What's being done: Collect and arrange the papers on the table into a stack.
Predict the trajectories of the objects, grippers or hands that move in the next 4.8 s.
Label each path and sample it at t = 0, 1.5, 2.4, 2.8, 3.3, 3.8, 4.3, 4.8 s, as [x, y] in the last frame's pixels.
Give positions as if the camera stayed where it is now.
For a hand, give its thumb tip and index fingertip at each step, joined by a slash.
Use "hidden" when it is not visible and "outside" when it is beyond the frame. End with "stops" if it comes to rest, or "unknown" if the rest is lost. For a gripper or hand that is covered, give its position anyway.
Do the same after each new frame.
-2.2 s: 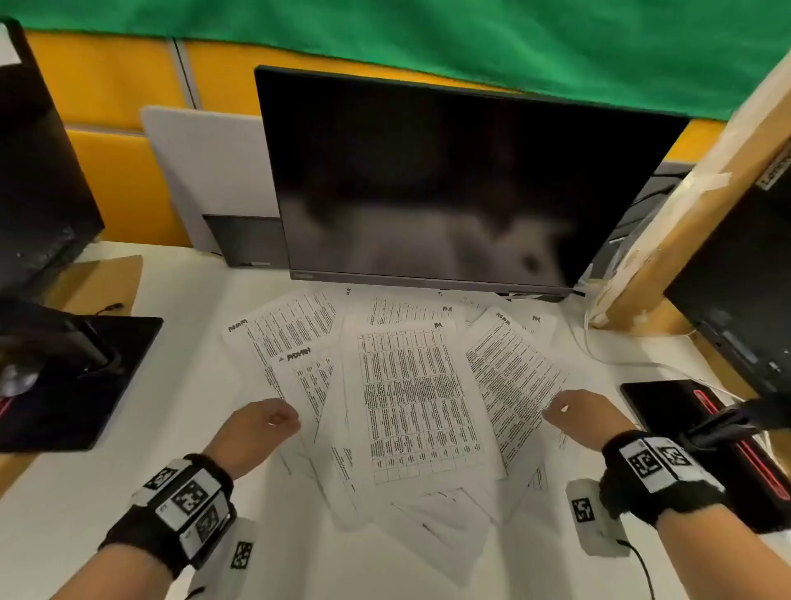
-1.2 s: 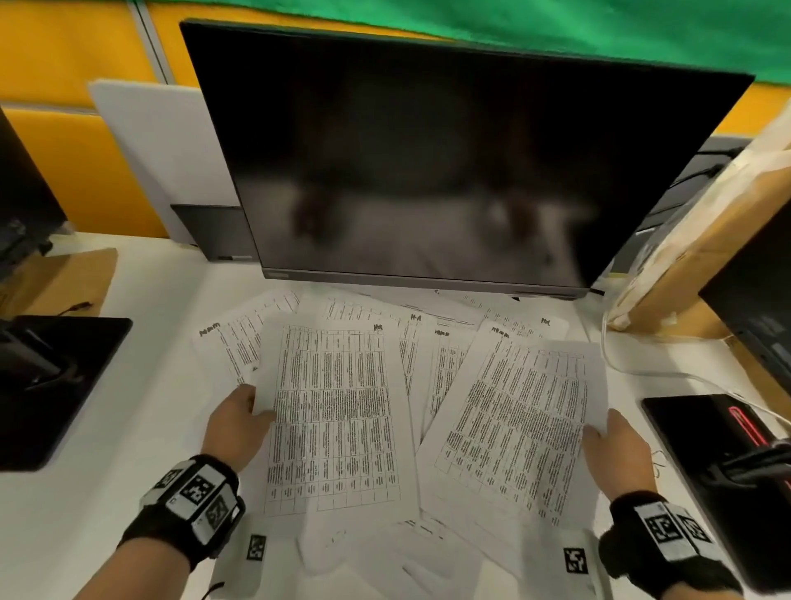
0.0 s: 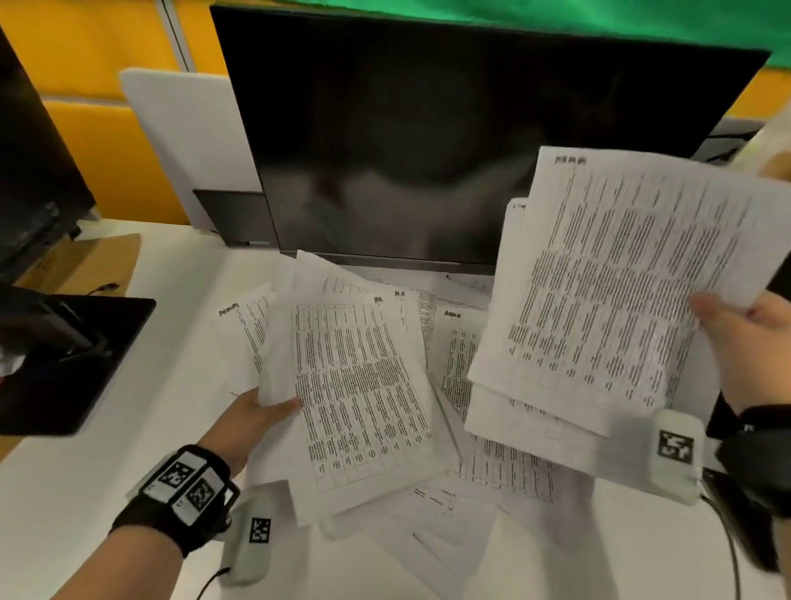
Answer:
stack of printed papers: [356, 396] [266, 412] [272, 405] [264, 396] [305, 404] [307, 413] [350, 407] [359, 419]
left hand: [303, 399]/[303, 398] [214, 431]/[211, 418] [226, 422]/[224, 412] [224, 412]/[219, 405] [261, 416]/[257, 408] [254, 425]/[251, 419] [303, 420]/[300, 403] [321, 417]/[317, 401]
right hand: [684, 288]/[677, 297] [404, 422]/[449, 385] [494, 457]/[574, 429] [529, 444]/[545, 432] [532, 453]/[542, 443] [542, 395]/[539, 384] [623, 368]/[617, 357] [628, 332]/[621, 344]

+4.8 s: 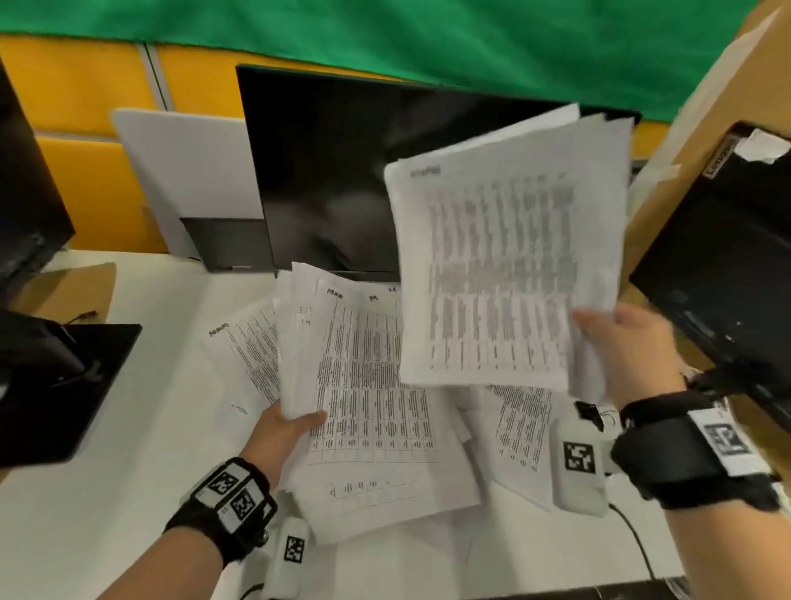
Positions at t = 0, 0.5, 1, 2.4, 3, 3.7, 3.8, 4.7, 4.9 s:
stack of printed papers: [368, 406] [395, 405] [482, 380] [527, 323] [537, 333] [571, 323] [567, 324] [476, 343] [385, 333]
left hand: [328, 413]/[323, 399] [356, 410]/[343, 390] [408, 407]/[411, 402] [292, 408]/[289, 402] [371, 379]/[318, 385] [316, 392]/[301, 395] [303, 379]/[280, 393] [238, 319]/[239, 299] [270, 314]/[271, 298]
right hand: [574, 307]/[571, 316] [465, 408]/[471, 388] [526, 395]/[518, 382] [566, 341]/[564, 330] [575, 355]/[571, 340] [606, 345]/[608, 333] [599, 346]/[601, 332] [508, 356]/[508, 347] [470, 355]/[472, 352]

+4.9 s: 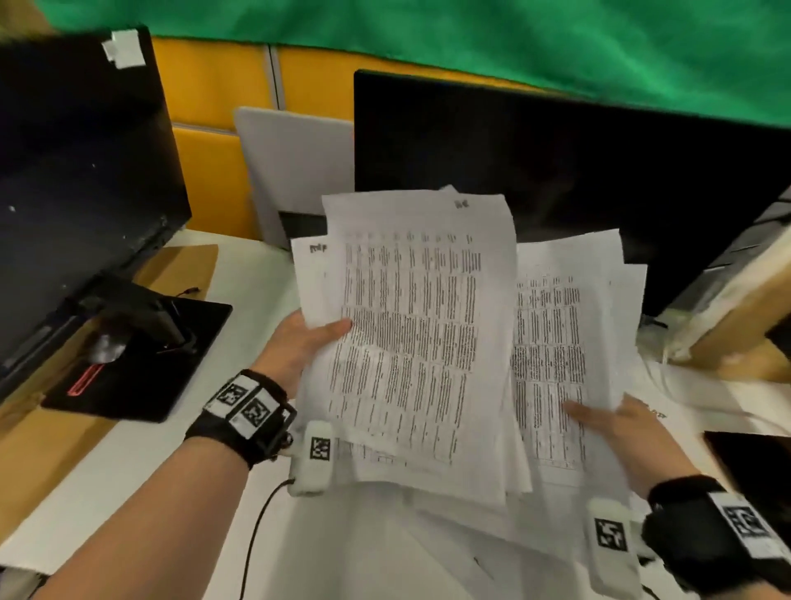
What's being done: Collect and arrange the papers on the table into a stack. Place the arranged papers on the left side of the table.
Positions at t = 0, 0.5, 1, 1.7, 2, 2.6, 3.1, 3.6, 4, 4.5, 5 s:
stack of printed papers: [463, 359] [471, 387] [480, 340] [460, 362] [469, 360] [463, 354] [460, 345] [457, 359] [451, 350] [466, 340] hidden
left hand: [351, 321]/[354, 304] [414, 375]/[418, 367] [417, 356]/[415, 315] [418, 332]/[413, 313] [429, 302]/[416, 287] [415, 287]/[384, 249] [418, 325]/[409, 305] [417, 354]/[409, 331] [416, 360]/[408, 337] [409, 391]/[407, 378] unknown
right hand: [558, 400]/[558, 395] [573, 371]/[526, 375] [518, 384]/[529, 341] [559, 304]/[543, 319] [535, 341]/[553, 305] [527, 333]/[532, 318] [508, 343]/[519, 328] [562, 298]/[548, 317] [488, 364]/[501, 340] [504, 348]/[509, 324] unknown

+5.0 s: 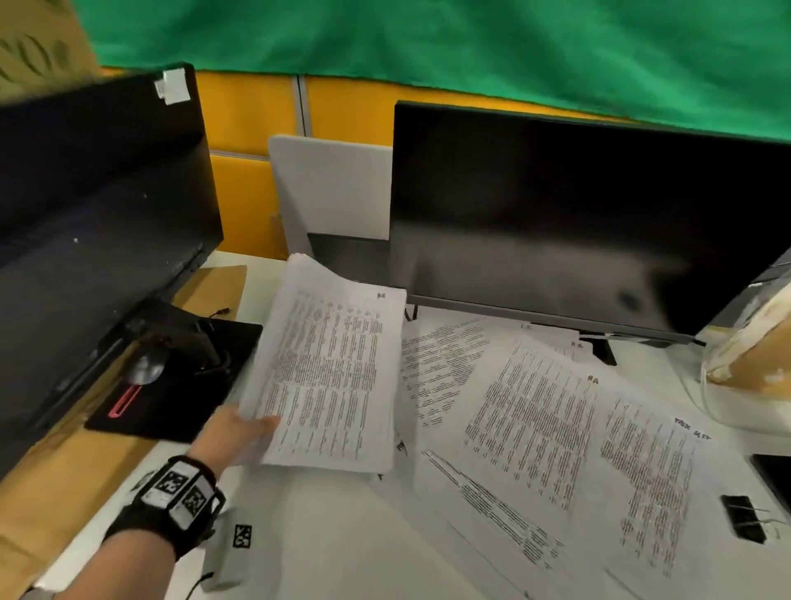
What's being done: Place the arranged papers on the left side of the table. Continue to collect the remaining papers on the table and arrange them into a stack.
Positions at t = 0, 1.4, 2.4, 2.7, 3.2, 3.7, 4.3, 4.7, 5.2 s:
stack of printed papers: [531, 427] [531, 427] [531, 427] [545, 441] [569, 454] [484, 442] [535, 465] [507, 452] [425, 415]

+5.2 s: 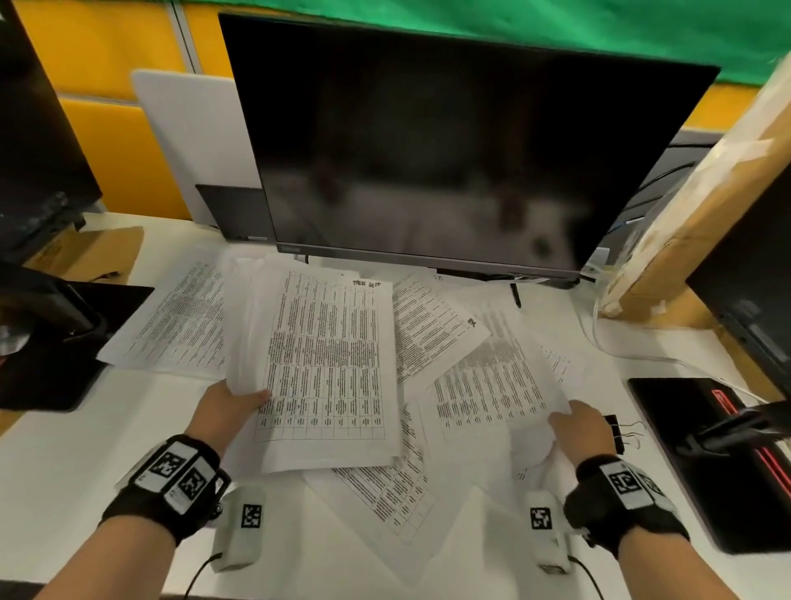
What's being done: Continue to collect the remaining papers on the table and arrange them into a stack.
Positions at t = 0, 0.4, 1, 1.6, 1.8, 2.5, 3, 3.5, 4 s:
stack of printed papers: [321, 365] [324, 361] [303, 370] [312, 359] [347, 357] [404, 378] [391, 406] [310, 370] [284, 372]
left hand: [269, 393]/[257, 386] [272, 388]/[261, 383] [246, 395]/[235, 393] [263, 385]/[257, 378] [295, 386]/[293, 374] [309, 366]/[311, 369] [345, 409]/[342, 390] [263, 382]/[256, 371] [235, 393]/[232, 380]
right hand: [554, 417]/[553, 420] [496, 423]/[492, 416] [430, 347]/[439, 351] [586, 375]/[573, 360] [623, 345]/[607, 321] [530, 359]/[514, 340] [440, 381]/[438, 358] [499, 380]/[497, 377] [584, 343]/[577, 331]

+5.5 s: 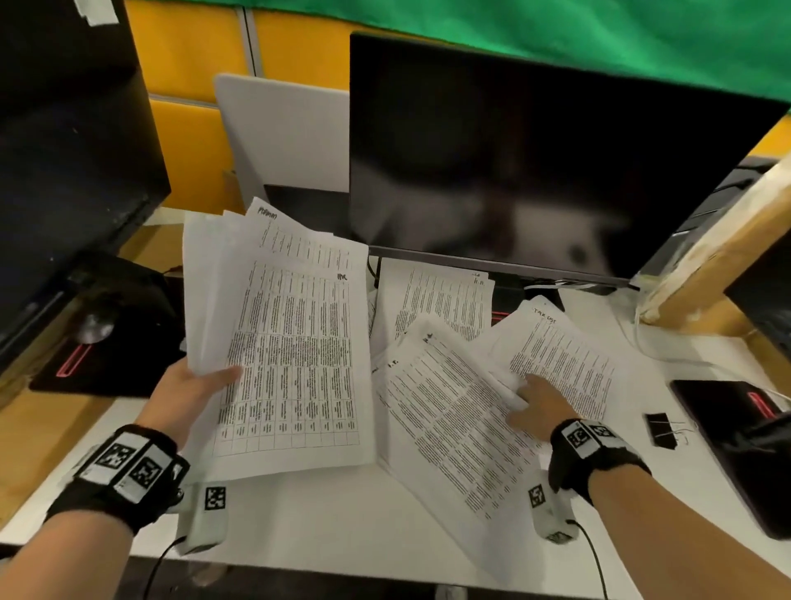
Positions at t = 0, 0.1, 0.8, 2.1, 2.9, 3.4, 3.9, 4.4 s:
stack of printed papers: [287, 353] [289, 353] [333, 372] [379, 362] [383, 367] [443, 373] [422, 376] [311, 351]
left hand: [242, 367]/[236, 350] [246, 368]/[237, 350] [299, 387]/[294, 373] [334, 371]/[322, 355] [341, 377]/[327, 366] [368, 362]/[363, 349] [377, 385]/[371, 366] [276, 375]/[261, 366]
right hand: [508, 417]/[515, 392] [505, 414]/[516, 395] [554, 336]/[548, 323] [592, 429]/[600, 435] [679, 325]/[681, 319] [542, 395]/[542, 375] [485, 377]/[486, 370] [507, 423]/[525, 400]

